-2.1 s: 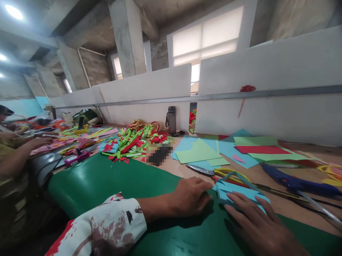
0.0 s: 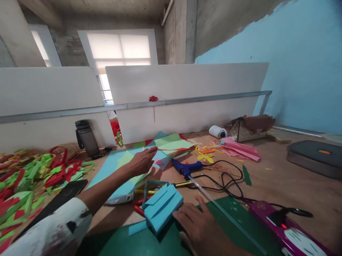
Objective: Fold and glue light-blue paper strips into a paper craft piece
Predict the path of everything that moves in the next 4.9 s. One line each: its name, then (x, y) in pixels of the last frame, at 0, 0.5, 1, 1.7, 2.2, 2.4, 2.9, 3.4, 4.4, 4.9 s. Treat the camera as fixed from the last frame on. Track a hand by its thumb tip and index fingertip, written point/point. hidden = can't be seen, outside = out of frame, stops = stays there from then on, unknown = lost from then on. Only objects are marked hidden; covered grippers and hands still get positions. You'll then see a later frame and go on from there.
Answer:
light-blue paper craft bag: (162, 206) (168, 230) outside stops
red paper sheet: (168, 151) (196, 227) outside outside outside outside outside outside (166, 255) (167, 254)
left hand: (153, 161)/(158, 155) outside/(160, 254) outside outside outside outside outside outside outside outside
right hand: (179, 232)/(174, 221) (181, 226)/(172, 219) (176, 230)/(175, 219) outside outside outside outside outside (177, 242)/outside (177, 251)/outside

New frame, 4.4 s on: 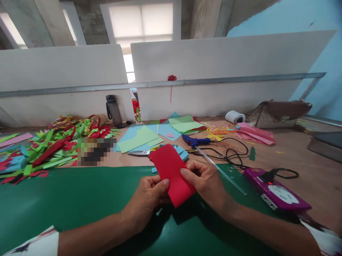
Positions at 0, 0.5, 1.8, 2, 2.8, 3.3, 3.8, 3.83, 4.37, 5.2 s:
left hand: (174, 179)/(181, 181) (172, 176)/(180, 181) (177, 185)/(180, 173) (170, 173)/(180, 175) (175, 179)/(178, 170) (172, 176)/(156, 155) (171, 180)/(167, 159) (171, 180)/(169, 162) (168, 179)/(170, 174) (169, 180)/(157, 151)
right hand: (181, 168)/(190, 178) (181, 171)/(191, 181) (183, 172)/(193, 179) (182, 172)/(191, 180) (182, 174)/(189, 180) (182, 178)/(177, 173) (180, 179)/(179, 172) (180, 180)/(178, 172) (180, 180)/(177, 175) (184, 173)/(182, 177)

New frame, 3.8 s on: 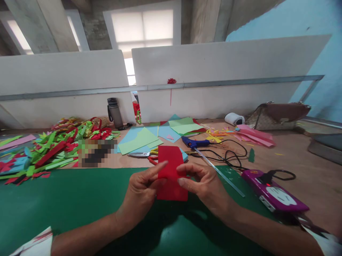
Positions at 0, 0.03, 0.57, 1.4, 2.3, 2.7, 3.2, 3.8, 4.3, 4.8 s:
red paper sheet: (172, 174) (172, 174) (171, 176) (169, 174) (170, 178) (173, 181) (174, 181) (184, 192) stops
left hand: (169, 180)/(166, 160) (169, 181)/(167, 163) (166, 180)/(168, 174) (167, 180)/(155, 152) (168, 171)/(173, 176) (168, 174)/(176, 181) (169, 173)/(176, 178) (176, 178)/(186, 188) (182, 183)/(183, 180) (179, 178)/(185, 186)
right hand: (178, 180)/(177, 173) (178, 180)/(176, 173) (178, 180)/(176, 176) (182, 174)/(180, 178) (177, 172)/(179, 177) (179, 174)/(180, 175) (176, 172)/(178, 180) (177, 178)/(179, 186) (178, 173)/(181, 185) (177, 173)/(179, 182)

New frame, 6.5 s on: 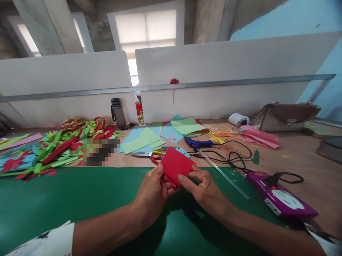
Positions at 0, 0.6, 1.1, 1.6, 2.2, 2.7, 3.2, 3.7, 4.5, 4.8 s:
red paper sheet: (177, 166) (182, 163) (183, 163) (185, 163) (184, 175) (186, 180) (185, 180) (190, 189) (193, 199) (193, 202)
left hand: (167, 163)/(175, 161) (170, 159)/(178, 158) (169, 159)/(177, 157) (184, 161)/(185, 161) (183, 170)/(185, 172) (182, 172)/(188, 173) (180, 172)/(187, 174) (181, 172)/(188, 182) (192, 187)/(196, 197) (195, 191)/(198, 199)
right hand: (177, 175)/(176, 189) (180, 172)/(178, 179) (181, 175)/(177, 175) (181, 176)/(180, 164) (190, 165)/(192, 174) (192, 168)/(200, 179) (190, 168)/(196, 177) (188, 168)/(192, 178) (189, 179)/(189, 184) (190, 180)/(186, 182)

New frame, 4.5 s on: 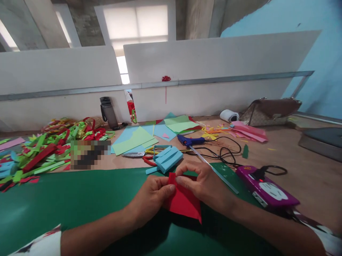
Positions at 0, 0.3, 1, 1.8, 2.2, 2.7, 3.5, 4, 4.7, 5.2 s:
red paper sheet: (183, 198) (183, 201) (183, 201) (184, 199) (184, 199) (184, 203) (182, 188) (181, 192) (174, 184) (167, 172)
left hand: (182, 187)/(186, 195) (185, 190)/(188, 197) (181, 187)/(187, 192) (182, 184)/(183, 199) (180, 182)/(177, 201) (179, 180)/(178, 199) (175, 189)/(166, 174) (175, 180)/(173, 189) (171, 172)/(167, 179) (165, 179)/(166, 172)
right hand: (180, 178)/(179, 183) (181, 179)/(177, 181) (180, 180)/(179, 185) (181, 176)/(183, 185) (181, 176)/(185, 185) (177, 179)/(177, 182) (182, 165)/(184, 174) (180, 170)/(183, 179) (175, 168)/(175, 171) (179, 168)/(179, 171)

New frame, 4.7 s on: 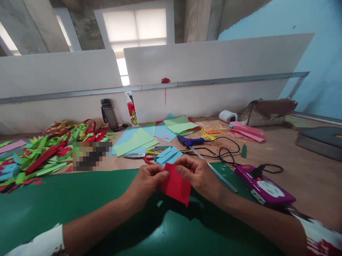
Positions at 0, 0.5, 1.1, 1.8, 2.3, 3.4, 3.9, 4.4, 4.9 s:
red paper sheet: (175, 183) (168, 171) (166, 194) (168, 191) (169, 187) (171, 190) (171, 181) stops
left hand: (172, 172)/(168, 178) (166, 179)/(167, 172) (163, 192)/(158, 178) (164, 189)/(159, 195) (168, 188)/(169, 194) (160, 172)/(163, 185) (151, 166)/(162, 182) (161, 173)/(163, 188) (164, 176)/(164, 191)
right hand: (176, 168)/(175, 171) (180, 167)/(180, 171) (174, 186)/(168, 172) (170, 190)/(168, 180) (170, 190)/(172, 191) (173, 169)/(177, 181) (175, 165)/(179, 173) (174, 164)/(172, 163) (175, 172)/(173, 169)

